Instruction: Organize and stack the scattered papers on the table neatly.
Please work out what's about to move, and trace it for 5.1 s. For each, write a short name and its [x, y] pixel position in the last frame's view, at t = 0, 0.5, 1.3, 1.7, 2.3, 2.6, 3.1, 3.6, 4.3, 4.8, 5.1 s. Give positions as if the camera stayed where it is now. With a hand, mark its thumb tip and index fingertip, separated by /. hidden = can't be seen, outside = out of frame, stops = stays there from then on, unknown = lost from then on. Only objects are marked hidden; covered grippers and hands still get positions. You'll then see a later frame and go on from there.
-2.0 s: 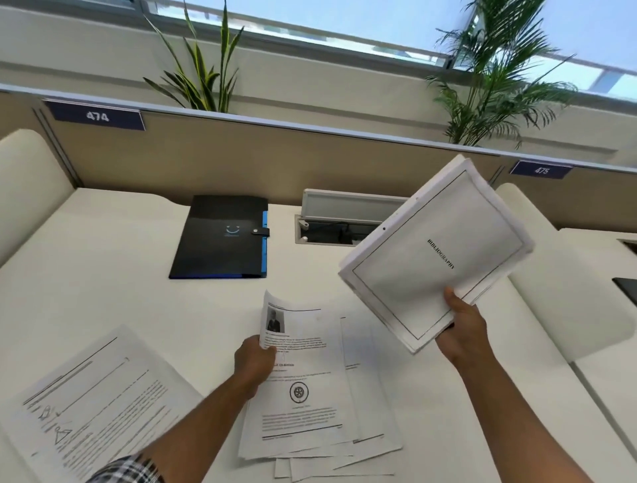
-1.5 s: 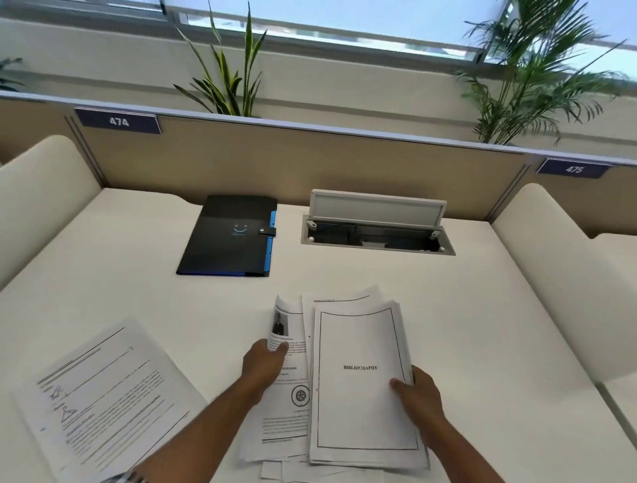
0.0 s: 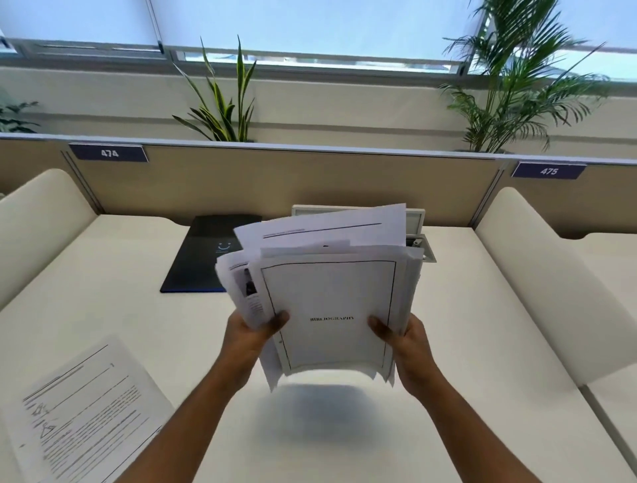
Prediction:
paper stack with Bibliography cover: [333, 311] [337, 333] [331, 327] [329, 333] [331, 332] [318, 319] [316, 319] [323, 315] [363, 289] [327, 296] [340, 280]
left hand: [287, 317]/[277, 298] [308, 335]/[304, 313] [308, 325]/[299, 308] [313, 332]/[299, 312] [310, 330]/[303, 316] [290, 309]/[287, 291] [298, 309]/[292, 299] [308, 311]/[295, 291] [294, 313]/[268, 304] [261, 297]/[261, 286] [272, 288]/[267, 272]
right hand: [369, 320]/[369, 307] [354, 335]/[361, 309] [351, 331]/[359, 313] [346, 326]/[352, 317] [348, 333]/[355, 320] [349, 317]/[357, 299] [329, 323]/[334, 314] [333, 305]/[341, 293] [374, 298]/[378, 295] [407, 297]/[404, 286] [383, 297]/[392, 292]

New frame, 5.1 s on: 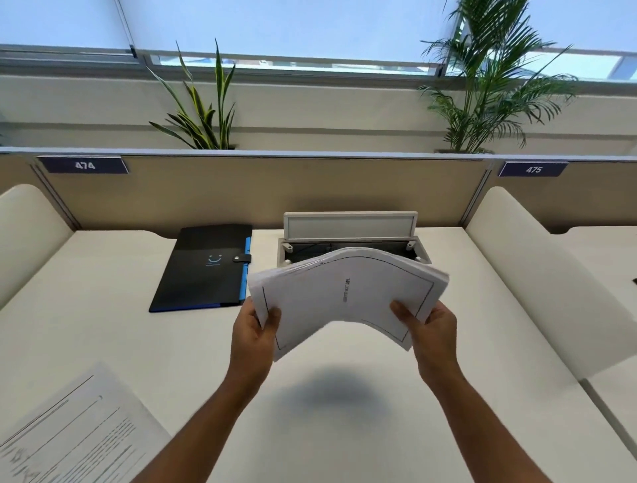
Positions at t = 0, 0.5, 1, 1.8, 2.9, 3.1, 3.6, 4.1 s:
paper stack with Bibliography cover: [346, 292] [333, 331] [332, 338] [333, 333] [335, 334] [334, 346] [343, 320] [336, 340]
left hand: [276, 306]/[270, 288] [277, 339]/[270, 327] [274, 339]/[266, 323] [275, 339]/[273, 331] [272, 339]/[271, 332] [278, 358]/[273, 348] [289, 341]/[284, 331] [293, 328]/[294, 309]
right hand: [391, 306]/[399, 301] [376, 342]/[382, 331] [397, 345]/[391, 308] [379, 341]/[385, 333] [381, 342]/[382, 340] [377, 358]/[379, 351] [369, 346]/[367, 342] [368, 338]/[369, 342]

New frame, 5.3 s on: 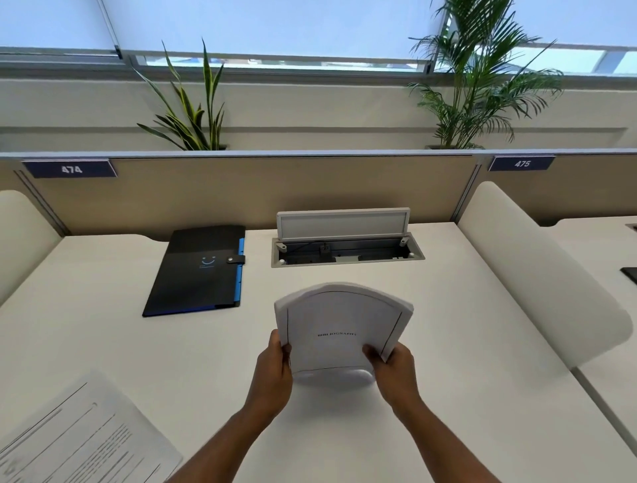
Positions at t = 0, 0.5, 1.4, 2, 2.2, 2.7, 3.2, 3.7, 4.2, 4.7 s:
paper stack with Bibliography cover: [336, 334] [312, 329] [241, 369] [237, 381] [229, 388] [242, 384] [274, 370] [299, 324] [312, 338] [353, 319]
printed sheet with handwritten marks: [78, 441] [78, 441] [67, 455] [106, 429] outside hidden hidden hidden hidden hidden
left hand: [293, 345]/[297, 332] [264, 360]/[273, 362] [146, 442]/[114, 423] [176, 428]/[142, 386] [167, 410]/[166, 392] [205, 397]/[209, 378] [235, 367]/[239, 353] [250, 327]/[250, 321] [271, 340]/[270, 327] [273, 361]/[252, 355]
right hand: [368, 348]/[369, 354] [347, 357]/[346, 345] [273, 392]/[272, 382] [269, 400]/[266, 392] [264, 409]/[262, 402] [282, 396]/[303, 376] [295, 372]/[301, 366] [328, 326]/[345, 308] [333, 341]/[339, 331] [366, 332]/[373, 321]

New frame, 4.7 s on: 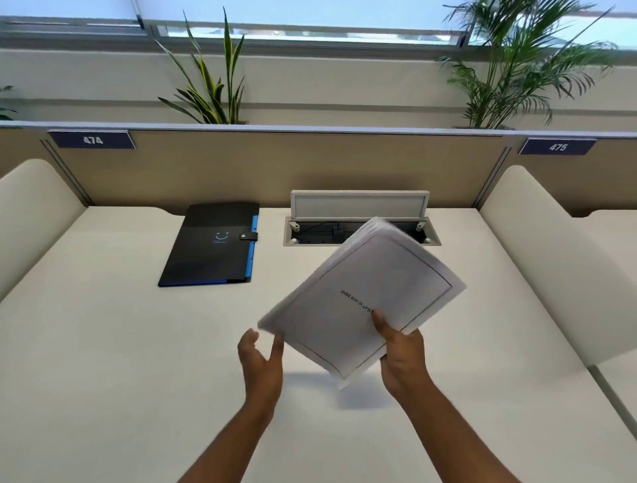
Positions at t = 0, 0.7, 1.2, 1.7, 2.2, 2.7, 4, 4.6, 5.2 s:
paper stack with Bibliography cover: [360, 301] [352, 318] [342, 328] [335, 310] [326, 318] [321, 314] [323, 313] [327, 316] [326, 318]
left hand: [279, 336]/[259, 329] [281, 327]/[289, 324] [274, 325]/[275, 322] [278, 319]/[276, 322] [268, 325]/[268, 315] [269, 322]/[259, 309] [267, 309]/[256, 296] [266, 311]/[263, 302] [268, 315]/[261, 304]
right hand: [372, 315]/[381, 304] [411, 315]/[406, 306] [399, 335]/[406, 324] [373, 333]/[374, 334] [366, 329]/[373, 332] [383, 330]/[382, 292] [394, 322]/[382, 283] [374, 325]/[406, 291] [374, 334]/[379, 325]

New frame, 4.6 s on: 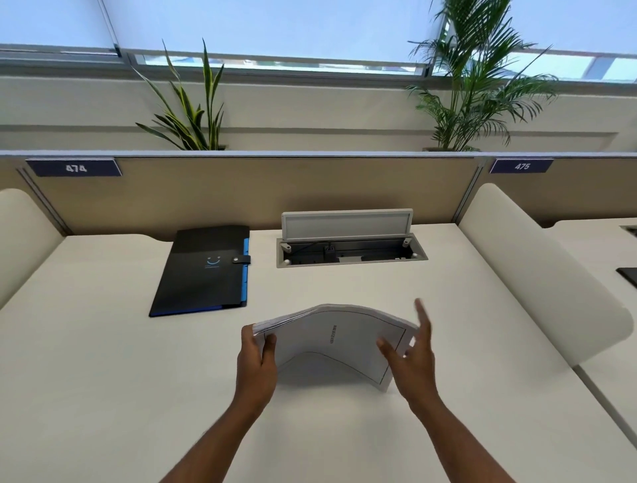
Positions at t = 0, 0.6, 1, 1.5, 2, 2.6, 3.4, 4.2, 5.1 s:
paper stack with Bibliography cover: [332, 336] [332, 337] [334, 313] [329, 328] [324, 330] [327, 330] [364, 330] [410, 315] [409, 314]
left hand: [271, 335]/[268, 326] [273, 338]/[265, 328] [279, 334]/[273, 326] [282, 310]/[272, 290] [272, 326]/[277, 313] [272, 339]/[280, 331] [318, 360]/[324, 360] [379, 329]/[377, 336] [373, 319]/[378, 315]
right hand: [379, 341]/[407, 305] [378, 350]/[382, 341] [365, 344]/[362, 345] [369, 333]/[364, 324] [367, 318]/[394, 284] [362, 341]/[369, 321] [410, 363]/[412, 355] [461, 336]/[459, 330] [440, 313]/[451, 306]

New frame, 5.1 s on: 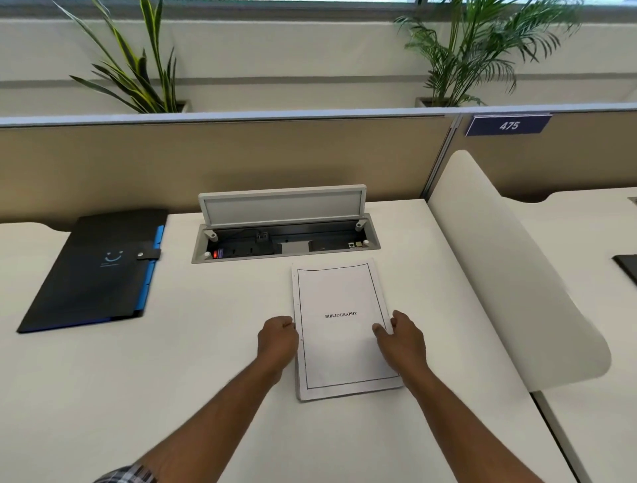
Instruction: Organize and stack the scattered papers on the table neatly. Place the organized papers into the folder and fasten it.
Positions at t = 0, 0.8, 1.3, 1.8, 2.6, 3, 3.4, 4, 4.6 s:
paper stack with Bibliography cover: [342, 322] [349, 313] stops
left hand: [287, 336]/[292, 332] [296, 333]/[301, 332] [293, 337]/[296, 320] [264, 366]/[253, 340] [136, 377]/[121, 347] [82, 355]/[62, 326] [59, 313]/[41, 293] [71, 275]/[49, 270] [80, 274]/[54, 274]
right hand: [375, 325]/[394, 313] [382, 320]/[400, 305] [383, 336]/[398, 315] [352, 354]/[364, 323] [219, 350]/[234, 316] [158, 338]/[177, 304] [123, 305]/[151, 281] [126, 265]/[165, 249] [144, 253]/[162, 242]

